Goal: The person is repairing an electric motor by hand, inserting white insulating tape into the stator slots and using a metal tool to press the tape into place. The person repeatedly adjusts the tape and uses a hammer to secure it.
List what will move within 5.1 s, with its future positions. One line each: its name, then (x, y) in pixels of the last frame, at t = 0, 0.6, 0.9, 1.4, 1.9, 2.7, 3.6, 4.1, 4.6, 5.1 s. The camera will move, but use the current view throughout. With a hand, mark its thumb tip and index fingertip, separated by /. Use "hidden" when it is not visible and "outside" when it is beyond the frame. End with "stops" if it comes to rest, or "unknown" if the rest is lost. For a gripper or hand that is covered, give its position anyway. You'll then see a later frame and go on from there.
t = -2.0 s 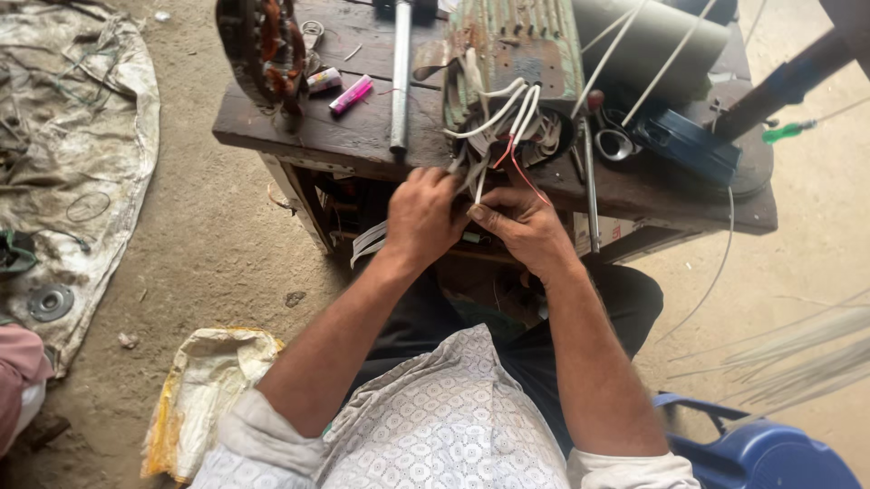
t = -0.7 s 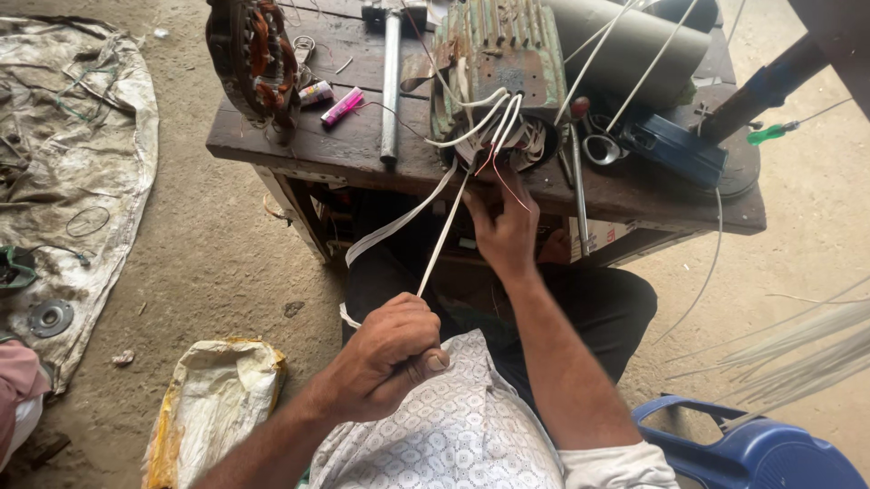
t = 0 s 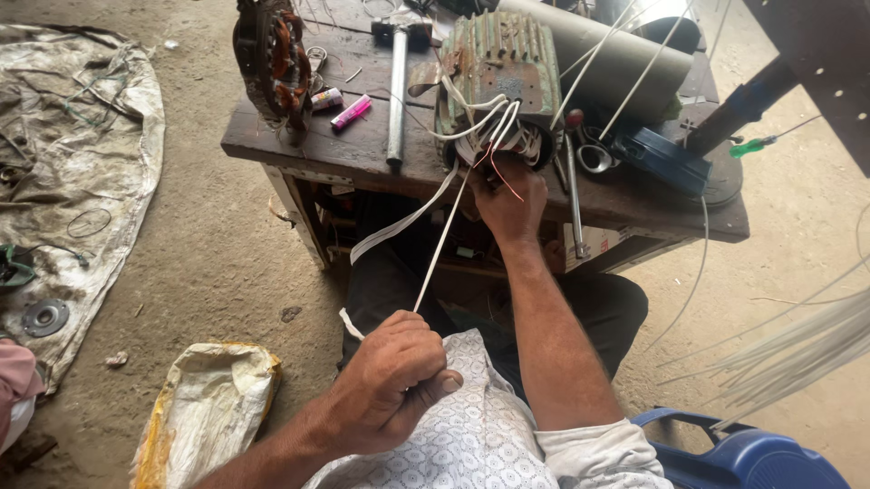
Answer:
white insulating tape: (434, 265) (418, 242) (433, 204) (459, 197) (459, 197) (459, 197) (454, 218) (448, 217) stops
red-tipped mallet with steel handle: (572, 179) (572, 179) (572, 179) (572, 179) (571, 173) (569, 165) (540, 204) (533, 233) (550, 228) (504, 194)
left hand: (463, 383)/(422, 395) (402, 271)/(386, 297) (433, 187)/(393, 186) (478, 173)/(447, 112) (489, 181)/(456, 132) (499, 225)/(483, 198) (467, 240)/(460, 267) stops
right hand: (465, 169)/(483, 159) (506, 173)/(558, 164) (505, 128)/(572, 89) (511, 154)/(578, 98) (511, 118)/(540, 75) (566, 206)/(584, 194) (548, 267)/(531, 282) (530, 266)/(517, 271) (528, 254)/(520, 263) (523, 248)/(513, 272)

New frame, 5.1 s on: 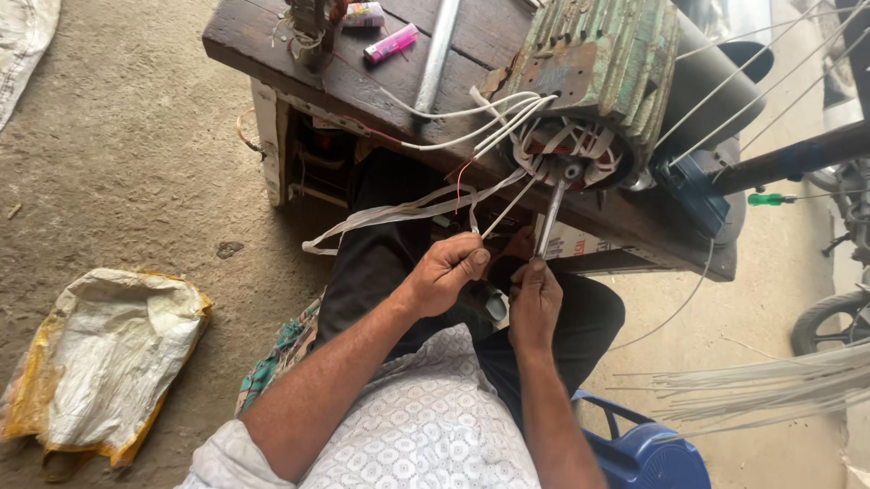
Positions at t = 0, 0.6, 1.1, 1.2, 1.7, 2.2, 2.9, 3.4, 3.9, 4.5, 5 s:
white insulating tape: (480, 224) (486, 222) (479, 226) (480, 225) (481, 223) (480, 222) (484, 225) (483, 221) (490, 234) (515, 239) (499, 261)
red-tipped mallet with steel handle: (553, 211) (597, 265) (549, 223) (566, 232) (546, 308) (553, 223) (576, 250) (604, 281) (662, 215) (648, 195) (648, 195)
left hand: (490, 252)/(475, 275) (485, 250)/(473, 272) (485, 249)/(470, 273) (484, 248)/(467, 271) (479, 246)/(465, 269) (479, 246)/(463, 269) (477, 246)/(464, 270) (473, 243)/(465, 265) (509, 301)/(483, 298) (522, 355)/(505, 334) (533, 182)/(521, 193)
right hand: (543, 267)/(519, 283) (546, 293)/(520, 285) (548, 283)/(522, 296) (555, 289)/(531, 304) (552, 308)/(553, 311) (554, 280)/(543, 300) (614, 275)/(645, 293) (683, 271)/(744, 281) (684, 253)/(699, 280) (507, 225)/(519, 222) (533, 227)/(535, 221)

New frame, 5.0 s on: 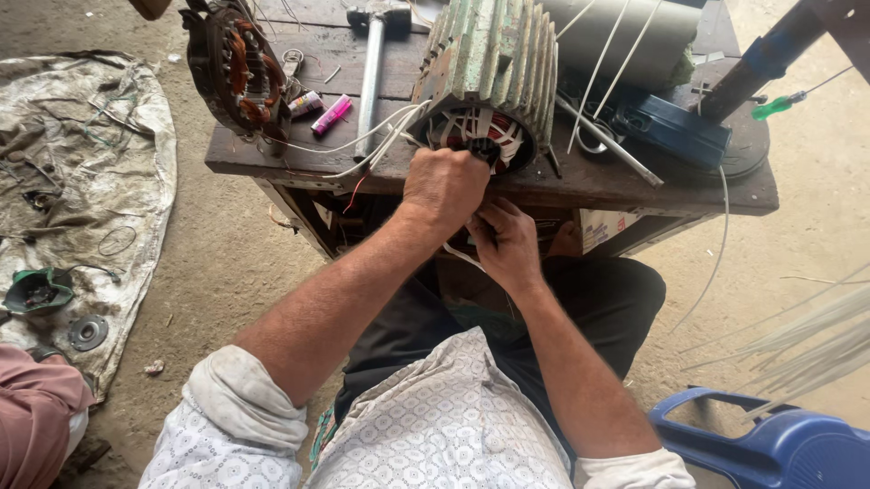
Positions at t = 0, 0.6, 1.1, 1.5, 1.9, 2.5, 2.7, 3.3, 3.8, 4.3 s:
white insulating tape: (462, 255) (450, 222) (467, 245) (439, 211) (462, 245) (414, 215) (317, 266) (398, 221) (431, 205) (422, 259)
left hand: (465, 179)/(459, 192) (440, 220)/(433, 204) (448, 169)/(444, 185) (366, 163)/(371, 180) (445, 191)/(420, 195) (398, 264)/(379, 263) (168, 388)/(196, 362) (414, 248)/(407, 252) (435, 208)/(424, 180) (456, 186)/(456, 186)
right hand: (467, 214)/(470, 209) (462, 213)/(467, 206) (466, 221)/(475, 216) (468, 216)/(474, 210) (467, 206)/(466, 201) (460, 217)/(460, 204) (458, 211)/(459, 206) (453, 211)/(463, 206) (451, 200)/(461, 185) (457, 219)/(460, 207)

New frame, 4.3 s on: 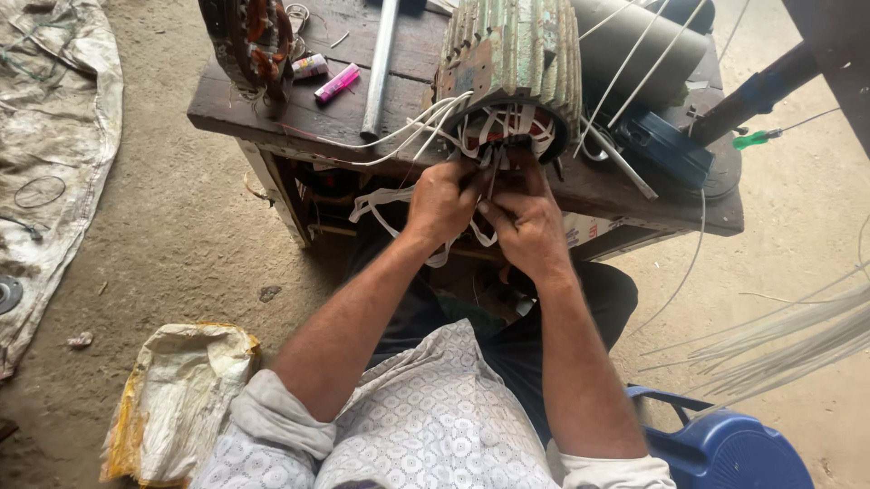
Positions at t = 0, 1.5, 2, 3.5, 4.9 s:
white insulating tape: (442, 244) (426, 183) (431, 267) (375, 238) (453, 205)
left hand: (488, 174)/(483, 175) (421, 192)/(418, 190) (355, 406)/(344, 419) (281, 316)/(253, 294) (483, 243)/(453, 256)
right hand: (484, 208)/(488, 196) (465, 195)/(469, 192) (450, 193)/(453, 185) (421, 195)/(413, 201) (488, 166)/(496, 149)

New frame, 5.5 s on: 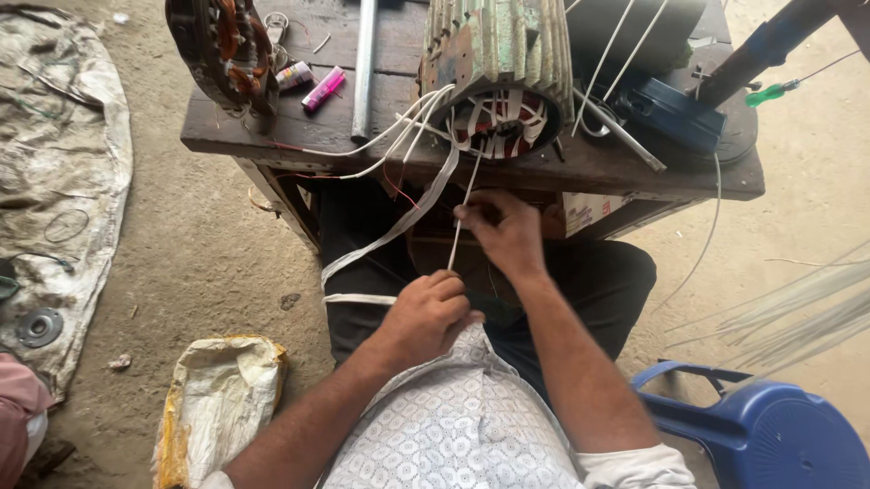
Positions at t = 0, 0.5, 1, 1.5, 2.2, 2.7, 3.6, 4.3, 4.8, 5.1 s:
white insulating tape: (455, 242) (454, 198) (451, 194) (456, 182) (447, 199) (446, 201) (448, 232) (456, 202) (432, 238) (419, 240)
left hand: (483, 322)/(457, 317) (439, 204)/(429, 197) (443, 204)/(440, 198) (454, 192)/(451, 181) (438, 165)/(428, 128) (436, 179)/(431, 160) (461, 176)/(449, 168) (463, 200)/(450, 192) (391, 307)/(397, 294) (436, 214)/(433, 204)
right hand: (460, 213)/(470, 205) (500, 197)/(501, 183) (483, 161)/(476, 147) (479, 162)/(472, 147) (489, 173)/(471, 149) (481, 163)/(472, 147) (457, 209)/(456, 198) (408, 270)/(410, 262) (459, 178)/(455, 195) (389, 333)/(373, 337)

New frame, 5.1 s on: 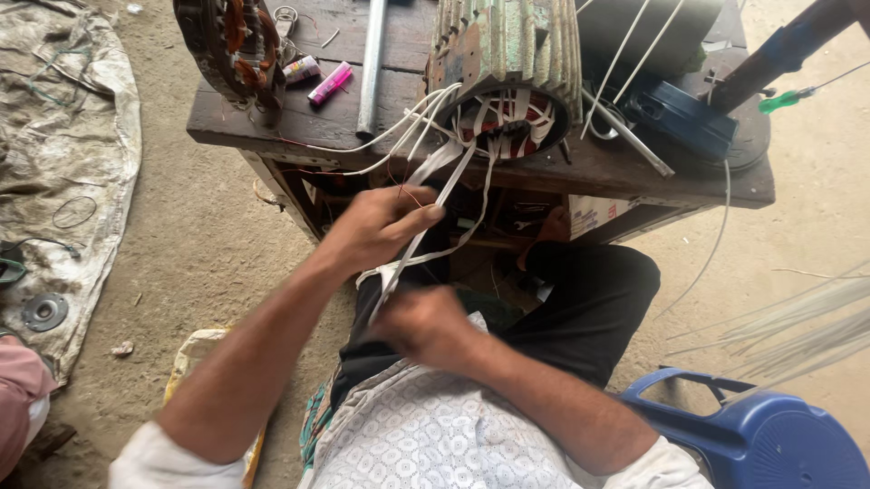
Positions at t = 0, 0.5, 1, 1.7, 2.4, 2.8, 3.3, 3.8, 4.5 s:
white insulating tape: (419, 238) (423, 278) (409, 268) (447, 233) (488, 223) (493, 267) (439, 272) (494, 239) (459, 206)
left hand: (436, 212)/(434, 201) (355, 392)/(372, 396) (405, 239)/(412, 217) (468, 209)/(470, 206) (489, 274)/(484, 273) (550, 438)/(523, 436) (418, 241)/(419, 266) (497, 265)/(484, 258) (530, 272)/(499, 282)
right hand: (386, 331)/(370, 335) (447, 210)/(443, 220) (379, 377)/(378, 365) (482, 157)/(482, 138) (483, 160)/(481, 150) (475, 165)/(479, 155) (452, 223)/(454, 220) (487, 162)/(483, 139) (460, 154)/(479, 139)

